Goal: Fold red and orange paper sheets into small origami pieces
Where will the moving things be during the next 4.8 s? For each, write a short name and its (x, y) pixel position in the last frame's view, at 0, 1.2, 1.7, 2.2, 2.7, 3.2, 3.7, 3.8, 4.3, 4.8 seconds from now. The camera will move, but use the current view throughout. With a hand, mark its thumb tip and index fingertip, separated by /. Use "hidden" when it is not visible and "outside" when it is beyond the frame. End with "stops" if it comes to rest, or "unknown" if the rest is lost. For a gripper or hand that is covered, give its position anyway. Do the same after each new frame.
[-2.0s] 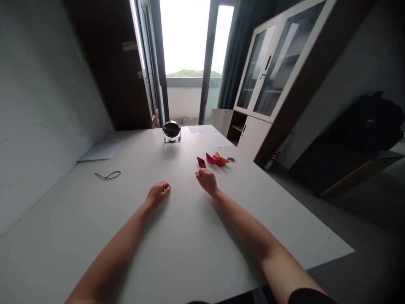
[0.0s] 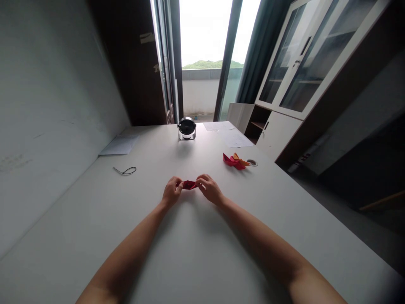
left hand: (183, 183)/(183, 185) (189, 189)/(190, 183) (189, 184)/(189, 188) (186, 182)/(184, 184) (190, 186)/(187, 187) (189, 185)/(188, 186) (188, 185)/(189, 183) (186, 184)/(188, 182) (181, 179)/(184, 180) (179, 179)/(180, 181)
right hand: (198, 184)/(195, 186) (203, 177)/(205, 176) (202, 180)/(202, 180) (192, 191)/(185, 185) (192, 188)/(190, 186) (195, 186)/(191, 184) (199, 183)/(198, 187) (200, 182)/(198, 186) (203, 177)/(203, 182) (203, 177)/(203, 181)

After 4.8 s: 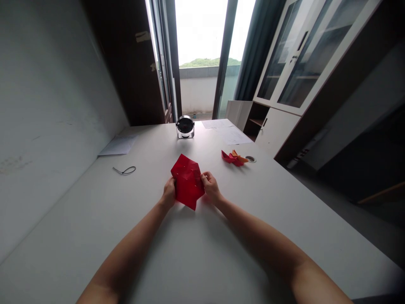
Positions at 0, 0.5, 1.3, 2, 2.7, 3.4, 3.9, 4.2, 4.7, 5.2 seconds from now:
red origami paper: (188, 181) (187, 180) (189, 182) (191, 176) (192, 176) (195, 175) (194, 181) (182, 175) (154, 169) (150, 169)
red origami paper: (227, 158) (227, 158) (227, 158) (227, 158) (227, 158) (227, 158) (227, 158) (227, 158) (226, 157) (220, 162)
right hand: (201, 174)/(202, 178) (197, 180)/(201, 173) (199, 180)/(198, 181) (210, 172)/(212, 175) (213, 169)/(215, 171) (215, 167)/(218, 170) (212, 168)/(213, 172) (212, 168)/(214, 172) (230, 163)/(232, 158) (224, 166)/(222, 166)

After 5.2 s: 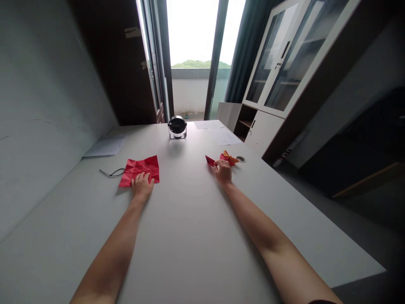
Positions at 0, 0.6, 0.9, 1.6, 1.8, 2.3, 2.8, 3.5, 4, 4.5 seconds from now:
red origami paper: (212, 162) (178, 184) (179, 184) (178, 182) (179, 180) (182, 177) (186, 181) (183, 186) (178, 184) (176, 179)
left hand: (153, 179)/(150, 174) (172, 183)/(173, 182) (171, 184)/(173, 183) (174, 182)/(175, 184) (176, 180)/(175, 183) (168, 177)/(169, 182) (182, 184)/(183, 183) (183, 186)/(185, 185) (180, 183)/(181, 182) unknown
right hand: (216, 166)/(214, 166) (187, 184)/(185, 186) (188, 183)/(186, 186) (187, 183)/(186, 185) (185, 180)/(185, 182) (195, 173)/(194, 175) (196, 171)/(197, 173) (192, 174)/(192, 177) (182, 184)/(178, 180) (186, 180)/(185, 184)

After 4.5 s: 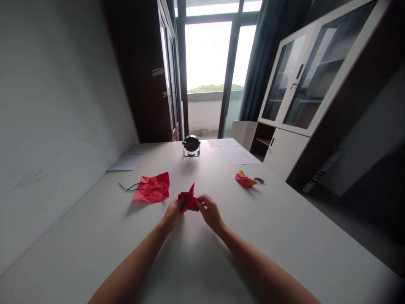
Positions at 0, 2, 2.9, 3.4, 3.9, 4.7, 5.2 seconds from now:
red origami paper: (188, 200) (193, 202) (196, 191) (193, 192) (177, 190) (153, 187) (153, 187)
red origami paper: (243, 182) (243, 182) (243, 182) (243, 182) (243, 182) (243, 182) (181, 201)
right hand: (198, 201)/(198, 206) (208, 194)/(203, 195) (214, 191)/(212, 195) (213, 191)/(211, 195) (213, 190)/(210, 196) (243, 187)/(243, 186) (188, 204)/(186, 206)

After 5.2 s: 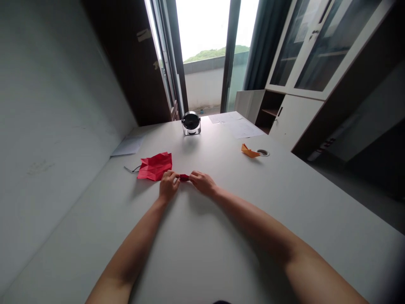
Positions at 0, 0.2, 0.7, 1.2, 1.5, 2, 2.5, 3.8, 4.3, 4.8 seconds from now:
red origami paper: (184, 177) (187, 179) (188, 179) (194, 181) (195, 176) (194, 178) (191, 181) (189, 180) (190, 170) (191, 170)
left hand: (180, 179)/(182, 176) (180, 180)/(182, 179) (182, 181)/(183, 182) (192, 183)/(192, 185) (185, 178)/(185, 182) (191, 181)/(193, 182) (191, 182)/(192, 181) (190, 182)/(190, 182) (182, 175)/(183, 177) (185, 176)/(185, 179)
right hand: (191, 180)/(189, 181) (196, 182)/(192, 183) (194, 181)/(193, 182) (199, 176)/(198, 178) (203, 170)/(202, 173) (203, 168)/(203, 170) (198, 171)/(198, 174) (195, 179)/(193, 180) (199, 173)/(198, 172) (202, 176)/(205, 174)

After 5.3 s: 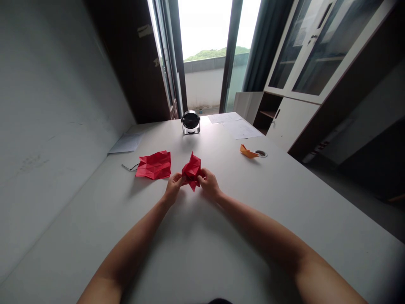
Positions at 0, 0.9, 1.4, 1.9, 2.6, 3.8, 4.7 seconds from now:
red origami paper: (192, 171) (187, 167) (188, 165) (187, 168) (191, 170) (153, 165) (154, 165)
left hand: (186, 176)/(185, 179) (180, 176)/(180, 175) (180, 174)/(180, 174) (179, 174)/(180, 175) (167, 172)/(167, 173) (139, 167)/(138, 166) (169, 175)/(170, 169)
right hand: (199, 176)/(198, 177) (198, 177)/(195, 177) (196, 179)/(194, 179) (197, 182)/(196, 182) (212, 167)/(212, 169) (206, 168)/(207, 170) (244, 159)/(244, 157)

